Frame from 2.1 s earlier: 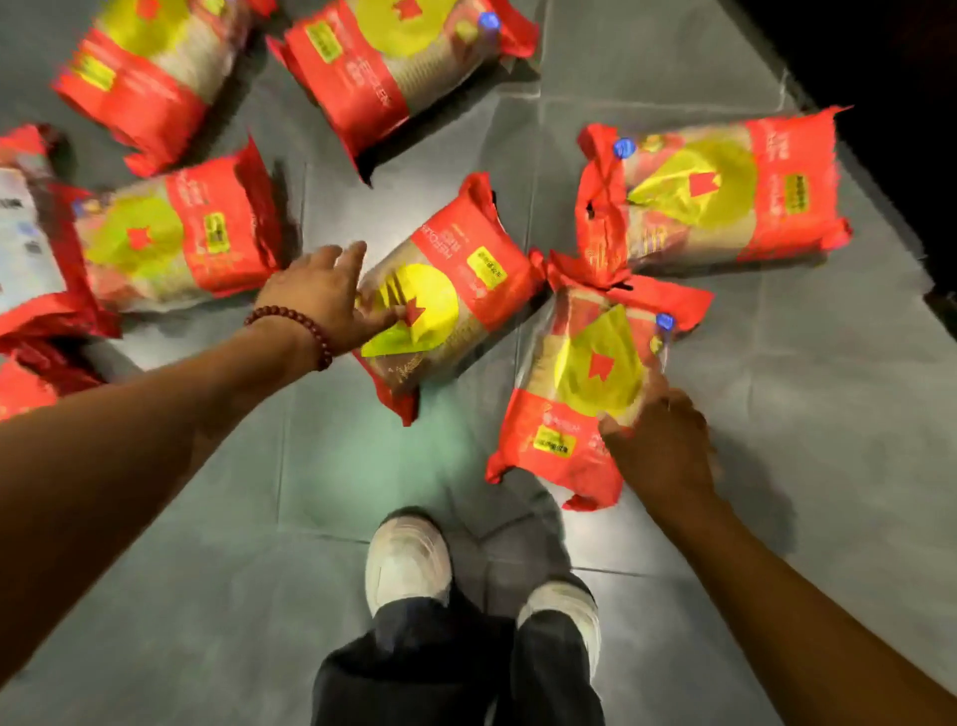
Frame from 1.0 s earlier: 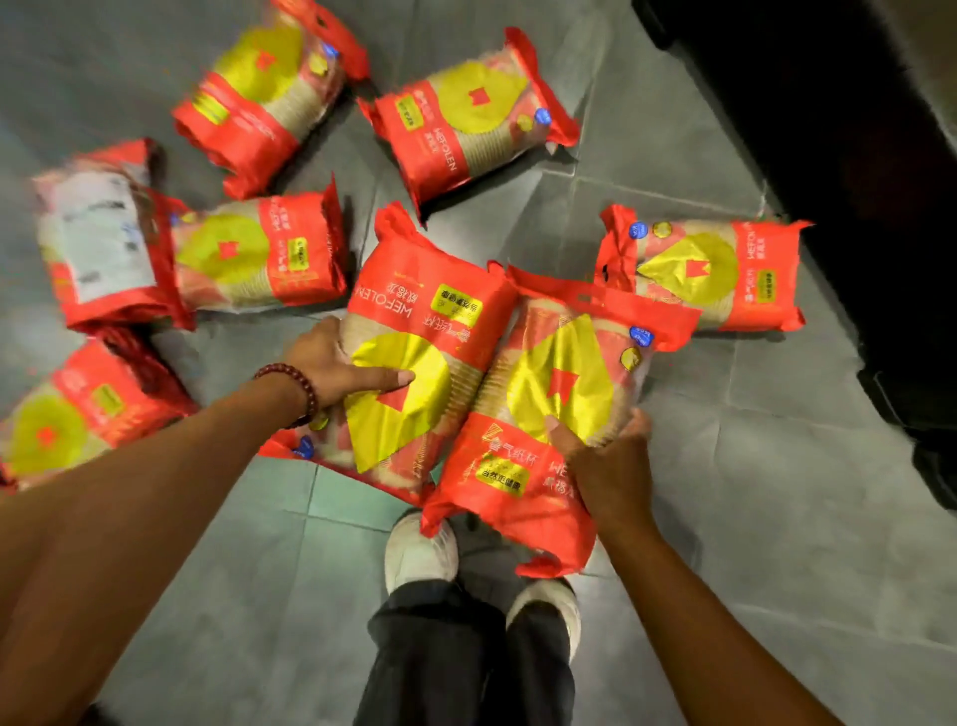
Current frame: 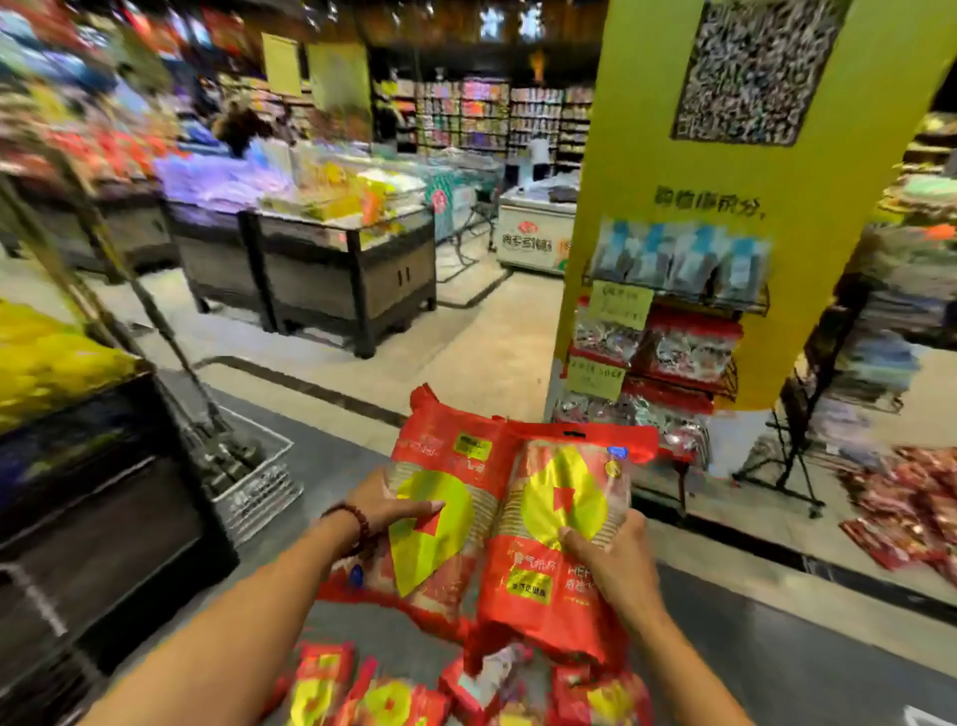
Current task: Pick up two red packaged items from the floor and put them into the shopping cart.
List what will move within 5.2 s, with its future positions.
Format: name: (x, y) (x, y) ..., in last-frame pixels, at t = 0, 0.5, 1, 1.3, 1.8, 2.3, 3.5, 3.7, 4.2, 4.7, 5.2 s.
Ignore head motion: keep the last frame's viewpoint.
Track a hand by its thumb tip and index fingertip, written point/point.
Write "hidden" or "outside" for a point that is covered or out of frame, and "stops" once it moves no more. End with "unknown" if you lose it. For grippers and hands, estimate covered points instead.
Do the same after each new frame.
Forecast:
red pack of paper cups: (434, 512) outside outside outside outside outside hidden hidden hidden hidden hidden
red pack of paper cups: (561, 531) (121, 539) outside outside outside outside outside stops
left hand: (442, 511)/(415, 495) outside outside outside outside outside outside outside outside (297, 600)/(308, 529) (301, 586)/(302, 547)
right hand: (547, 525)/(594, 510) (136, 526)/(159, 492) outside outside outside outside outside outside (111, 530)/(159, 458) (441, 664)/(475, 603) (397, 628)/(415, 596)

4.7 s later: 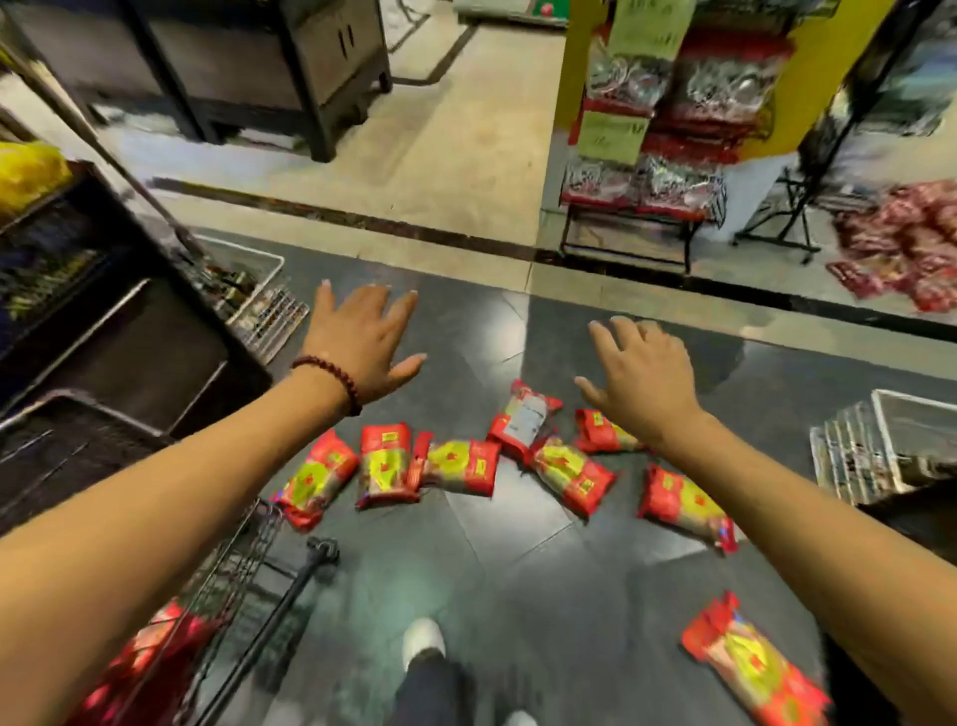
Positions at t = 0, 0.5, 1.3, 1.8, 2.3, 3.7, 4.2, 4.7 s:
red pack of paper cups: (386, 464) (386, 464) (386, 464) (395, 469) (385, 433) outside outside outside
red pack of paper cups: (456, 464) (456, 464) (456, 464) (443, 451) (435, 413) outside outside outside
left hand: (424, 353)/(409, 287) (378, 370)/(364, 339) (385, 463)/(364, 453) (400, 467)/(375, 463) (384, 427)/(356, 420) outside outside outside
right hand: (580, 387)/(602, 332) (480, 391)/(489, 364) (460, 458)/(467, 435) (443, 448)/(458, 446) (437, 404)/(453, 402) outside outside outside

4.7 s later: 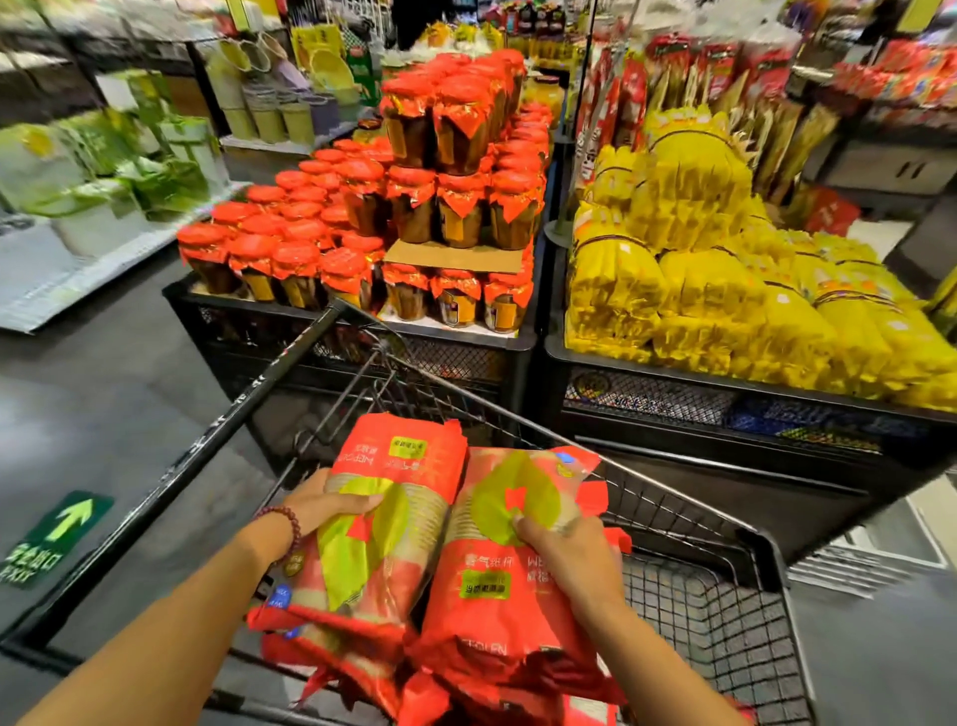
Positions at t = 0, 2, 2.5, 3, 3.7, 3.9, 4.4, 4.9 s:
red pack of paper cups: (371, 527) (701, 463) (691, 451) (685, 460) (738, 585) (729, 626) (698, 698) (695, 711)
red pack of paper cups: (508, 566) (695, 693) (696, 694) (696, 698) outside outside hidden hidden
left hand: (387, 508)/(379, 492) (701, 454)/(667, 444) (685, 435)/(657, 429) (685, 442)/(645, 430) (744, 561)/(671, 532) (737, 606)/(655, 567) (701, 690)/(642, 645) outside
right hand: (519, 513)/(539, 534) outside outside/(732, 709) (712, 723)/outside (862, 588)/(872, 552) (887, 565)/(904, 526) (880, 594)/(897, 559) outside

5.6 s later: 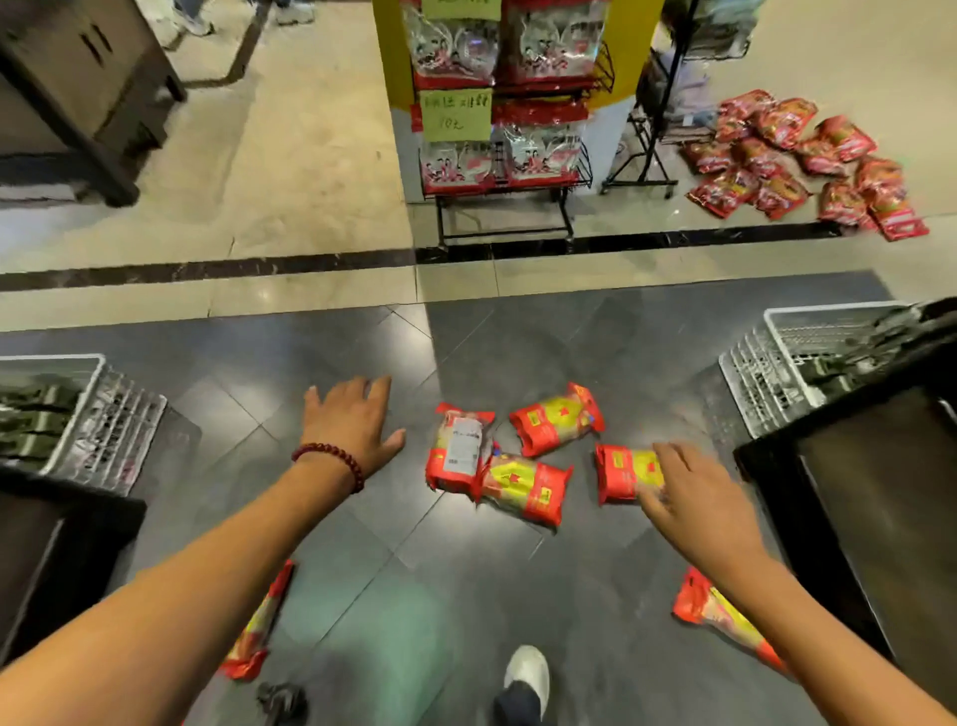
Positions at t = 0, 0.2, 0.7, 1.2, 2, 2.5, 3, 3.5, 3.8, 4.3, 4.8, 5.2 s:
red pack of paper cups with white label: (459, 449) (459, 449) (459, 449) (458, 453) (444, 437) (191, 319) hidden hidden hidden hidden hidden outside
red pack of paper cups: (523, 486) (523, 486) (523, 486) (521, 481) (501, 435) (316, 233) outside outside outside outside outside outside
left hand: (410, 425)/(388, 379) (438, 412)/(419, 376) (448, 440)/(425, 426) (462, 445)/(444, 450) (443, 425)/(432, 431) (179, 309)/(163, 329) unknown
right hand: (631, 490)/(655, 471) (617, 477)/(632, 448) (542, 465)/(553, 446) (519, 467)/(535, 469) (501, 431)/(518, 426) (331, 262)/(363, 242) outside outside outside outside outside outside

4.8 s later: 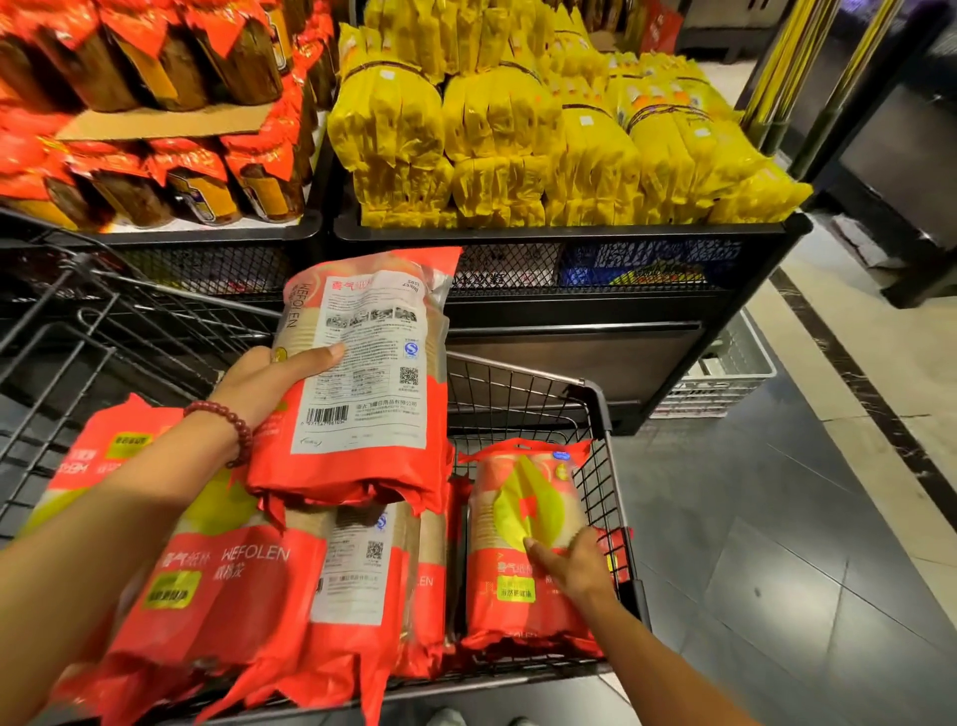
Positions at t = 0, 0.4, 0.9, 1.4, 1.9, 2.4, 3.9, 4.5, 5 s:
red pack of paper cups with white label: (363, 382) (485, 436) (527, 518) (545, 523) (526, 550) stops
red pack of paper cups: (526, 546) (599, 646) (599, 646) (599, 646) hidden hidden hidden hidden hidden
left hand: (339, 367)/(345, 369) (487, 411)/(450, 413) (532, 486)/(499, 482) (554, 498)/(507, 451) (914, 563)/(898, 461) outside outside outside outside
right hand: (525, 543)/(561, 543) (633, 413)/(674, 376) (759, 455)/(805, 409) (763, 479)/(814, 431) outside unknown

